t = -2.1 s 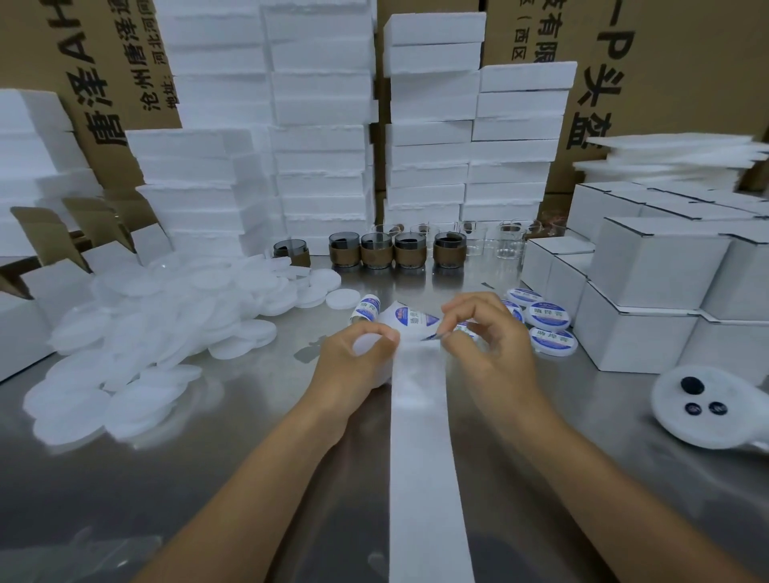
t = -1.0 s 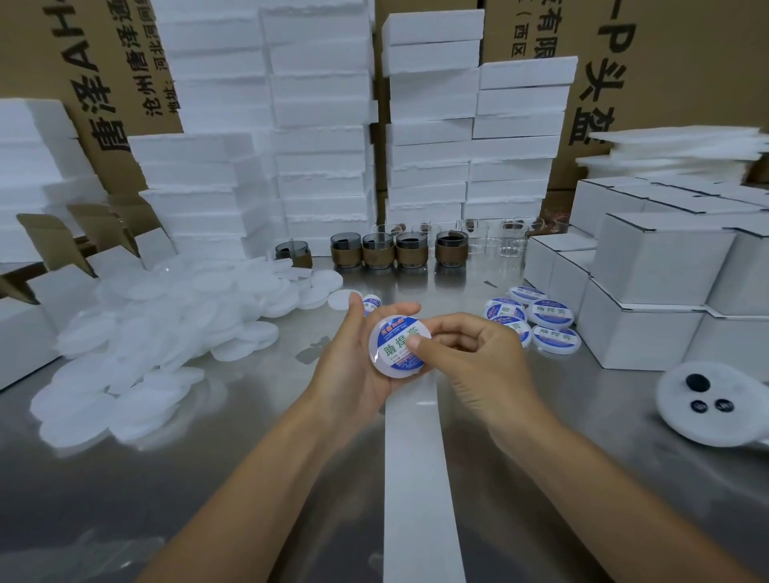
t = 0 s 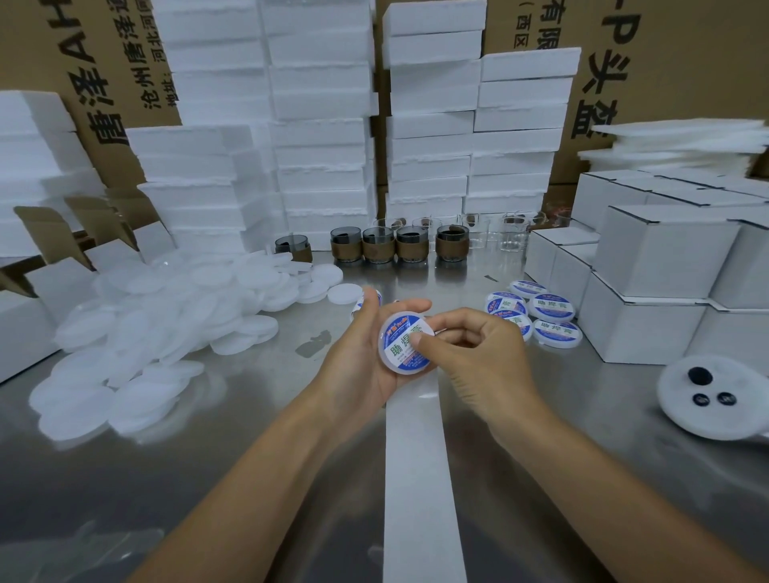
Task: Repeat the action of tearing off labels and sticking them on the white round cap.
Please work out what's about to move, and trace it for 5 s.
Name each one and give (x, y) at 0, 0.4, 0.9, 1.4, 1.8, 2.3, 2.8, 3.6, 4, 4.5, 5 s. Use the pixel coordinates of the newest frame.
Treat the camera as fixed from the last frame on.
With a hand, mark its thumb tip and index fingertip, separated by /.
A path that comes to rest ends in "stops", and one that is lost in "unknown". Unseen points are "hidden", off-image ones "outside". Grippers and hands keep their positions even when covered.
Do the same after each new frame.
white round cap: (406, 343) (404, 341) (409, 345) (407, 347) (410, 325) (414, 320) (413, 313) (527, 315) (505, 334) (489, 339) (489, 339)
round blue and white label: (406, 341) (404, 341) (409, 345) (407, 347) (410, 325) (414, 320) (413, 313) (527, 314) (505, 333) (488, 337) (488, 337)
left hand: (377, 291)/(431, 308) (409, 323)/(420, 314) (413, 322)/(436, 325) (411, 317)/(436, 327) (414, 318)/(424, 318) (424, 333)/(424, 314) (420, 332)/(418, 311) (367, 319)/(370, 307) (364, 319)/(367, 306) (313, 319)/(321, 308) (274, 340)/(270, 323)
right hand: (407, 332)/(420, 328) (421, 320)/(418, 323) (432, 319)/(434, 332) (419, 322)/(422, 340) (414, 322)/(416, 331) (433, 311)/(430, 308) (423, 320)/(433, 295) (532, 311)/(558, 295) (525, 330)/(542, 303) (474, 329)/(467, 306) (467, 329)/(460, 310)

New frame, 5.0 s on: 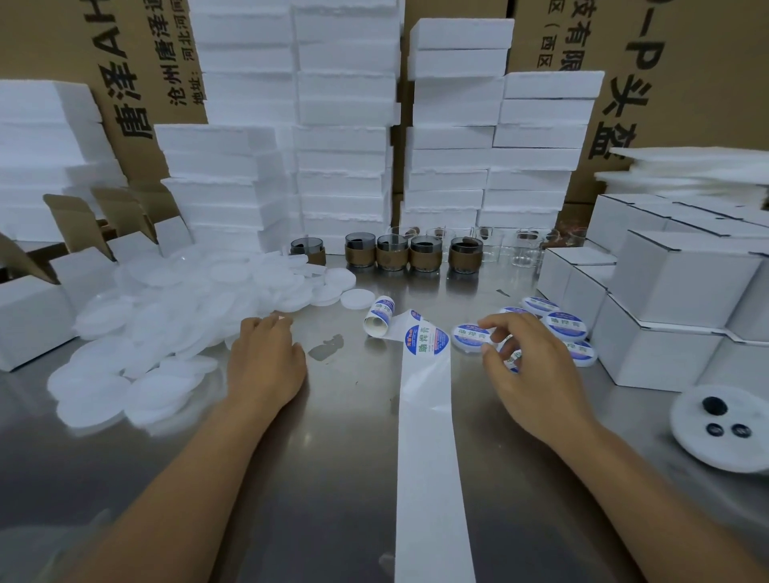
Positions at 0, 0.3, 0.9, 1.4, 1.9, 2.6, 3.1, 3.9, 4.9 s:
white round cap: (284, 331) (290, 334) (290, 340) (312, 325) (440, 337) (398, 343) (380, 342) (389, 361) (395, 366)
round blue and white label: (425, 339) (425, 339) (425, 339) (425, 339) (425, 339) (425, 339) (422, 338) (429, 346) (434, 362)
left hand: (288, 341)/(284, 323) (302, 337)/(303, 319) (308, 341)/(295, 316) (332, 326)/(314, 290) (468, 357)/(450, 292) (393, 328)/(410, 317) (376, 325)/(388, 324) (398, 334)/(414, 328) (418, 335)/(424, 341)
right hand: (482, 343)/(476, 324) (481, 345)/(476, 325) (479, 348)/(472, 331) (476, 347)/(468, 330) (459, 326)/(451, 326) (445, 349)/(436, 332) (443, 342)/(446, 335) (434, 347)/(440, 315) (442, 356)/(439, 347)

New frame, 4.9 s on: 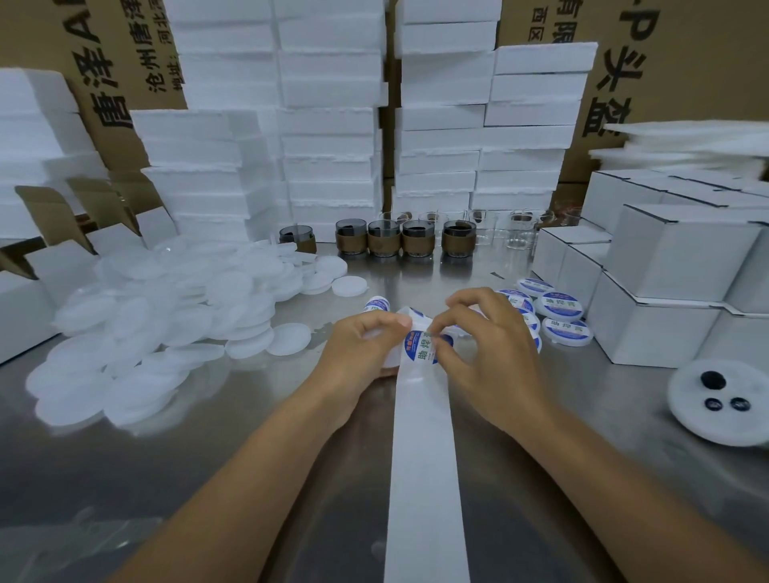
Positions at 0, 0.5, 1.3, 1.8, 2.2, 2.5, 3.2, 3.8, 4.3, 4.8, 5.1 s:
white round cap: (384, 351) (371, 334) (416, 321) (422, 328) (425, 328) (427, 328) (434, 327) (422, 325) (437, 305) (427, 303) (473, 282)
round blue and white label: (425, 346) (445, 317) (423, 316) (424, 327) (426, 327) (427, 327) (434, 327) (422, 325) (437, 305) (427, 303) (474, 281)
left hand: (409, 319)/(416, 325) (399, 311)/(403, 312) (378, 265)/(436, 264) (424, 318)/(442, 291) (416, 336)/(446, 294) (432, 333)/(448, 290) (435, 322)/(449, 286) (429, 309)/(431, 292) (437, 311)/(429, 293) (436, 319)/(425, 294) (389, 300)/(391, 283)
right hand: (435, 339)/(431, 330) (454, 307)/(457, 315) (424, 305)/(435, 303) (425, 312)/(438, 313) (427, 314)/(437, 312) (430, 315)/(440, 313) (447, 302)/(465, 311) (434, 306)/(429, 326) (435, 309)/(447, 298) (437, 307)/(443, 295) (487, 290)/(492, 276)

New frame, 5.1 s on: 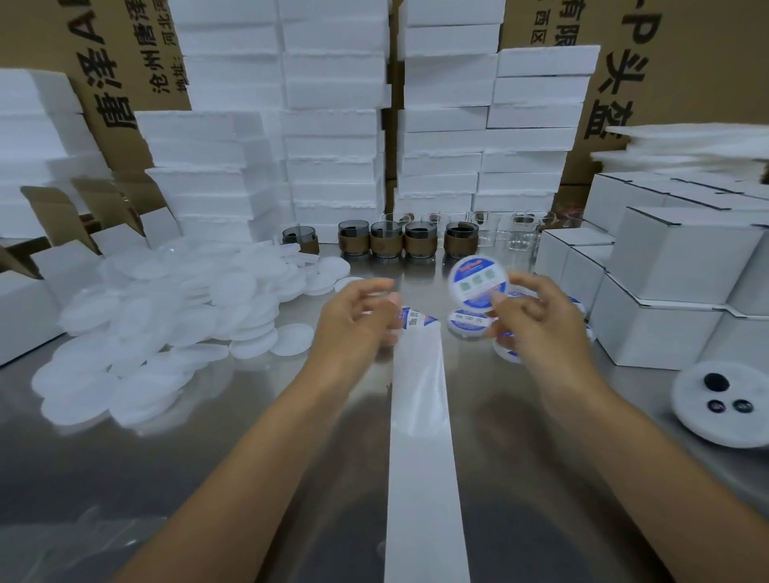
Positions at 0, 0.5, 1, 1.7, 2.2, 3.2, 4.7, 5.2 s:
long label backing strip with rolled end: (421, 438) (421, 438) (421, 438) (421, 438) (421, 438) (402, 433) (414, 436) (394, 442)
white round cap: (478, 284) (542, 311) (548, 318) (543, 332) stops
round blue and white label: (478, 282) (542, 309) (548, 317) (543, 330) stops
white round cap: (291, 339) (303, 333) (326, 320) (404, 328) (356, 318) (372, 329) (372, 332) (323, 295)
round blue and white label: (417, 319) (417, 319) (417, 319) (417, 319) (417, 319) (411, 335) (427, 337) (451, 294)
left hand: (393, 301)/(396, 284) (315, 336)/(317, 317) (333, 319)/(341, 310) (418, 317)/(430, 307) (367, 302)/(376, 293) (406, 315)/(407, 308) (399, 303)/(402, 306) (320, 249)/(338, 258)
right hand: (491, 291)/(497, 278) (553, 317)/(551, 309) (535, 301)/(535, 274) (401, 341)/(406, 319) (445, 298)/(435, 296) (423, 323)/(428, 298) (444, 329)/(445, 329) (465, 298)/(470, 296)

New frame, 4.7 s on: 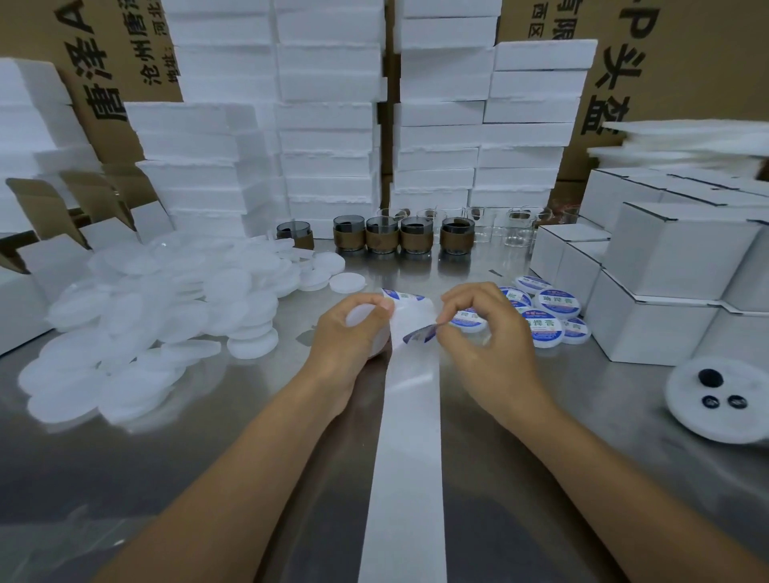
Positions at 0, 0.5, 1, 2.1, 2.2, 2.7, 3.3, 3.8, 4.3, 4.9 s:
long label backing strip with rolled end: (408, 433) (387, 440) stops
white round cap: (367, 328) (317, 291) (396, 317) (407, 323) (407, 323) (402, 321) (414, 321) (417, 317) (412, 320) (425, 325)
round blue and white label: (422, 333) (446, 289) (403, 311) (407, 321) (407, 322) (402, 320) (414, 321) (417, 316) (412, 320) (425, 324)
left hand: (394, 298)/(397, 302) (314, 243)/(332, 253) (358, 264)/(420, 282) (423, 300)/(434, 285) (422, 300)/(434, 285) (415, 297)/(429, 286) (417, 286)/(441, 274) (409, 289)/(430, 273) (402, 288)/(435, 286) (443, 325)/(445, 309)
right hand: (439, 325)/(440, 325) (461, 294)/(466, 291) (416, 306)/(416, 303) (412, 315)/(425, 314) (413, 316)/(423, 314) (427, 307)/(415, 309) (421, 308)/(431, 309) (421, 311)/(438, 304) (412, 318)/(436, 267) (439, 299)/(444, 304)

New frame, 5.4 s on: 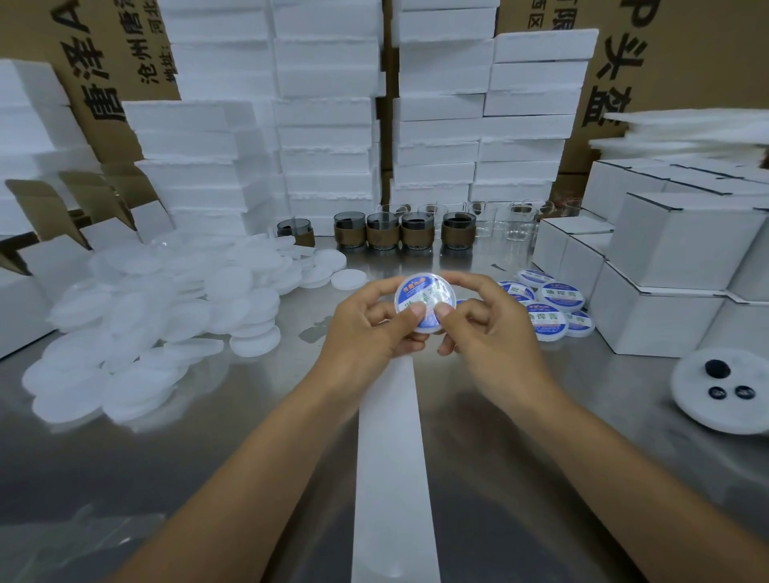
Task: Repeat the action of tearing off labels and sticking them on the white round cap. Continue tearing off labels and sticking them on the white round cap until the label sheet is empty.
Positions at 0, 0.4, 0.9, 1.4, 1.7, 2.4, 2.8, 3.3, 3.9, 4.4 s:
long label backing strip with rolled end: (390, 436) (390, 436) (389, 436) (395, 434) (398, 434) (418, 436) (431, 419) (462, 387) (432, 377) (440, 391)
white round cap: (425, 303) (462, 288) (534, 309) (538, 322) stops
round blue and white label: (425, 303) (462, 287) (534, 307) (538, 320) stops
left hand: (424, 302)/(418, 279) (371, 273)/(381, 264) (349, 312)/(340, 317) (373, 328)/(357, 319) (388, 340)/(376, 329) (406, 344)/(395, 314) (415, 331)/(402, 310) (395, 303)/(368, 285) (377, 284)/(361, 269) (378, 285)/(364, 267)
right hand: (435, 304)/(434, 276) (464, 295)/(472, 259) (537, 308)/(563, 282) (412, 315)/(394, 298) (410, 318)/(421, 306) (409, 324)/(442, 305) (410, 324)/(423, 291) (438, 314)/(443, 258) (429, 358)/(416, 317) (431, 351)/(433, 317)

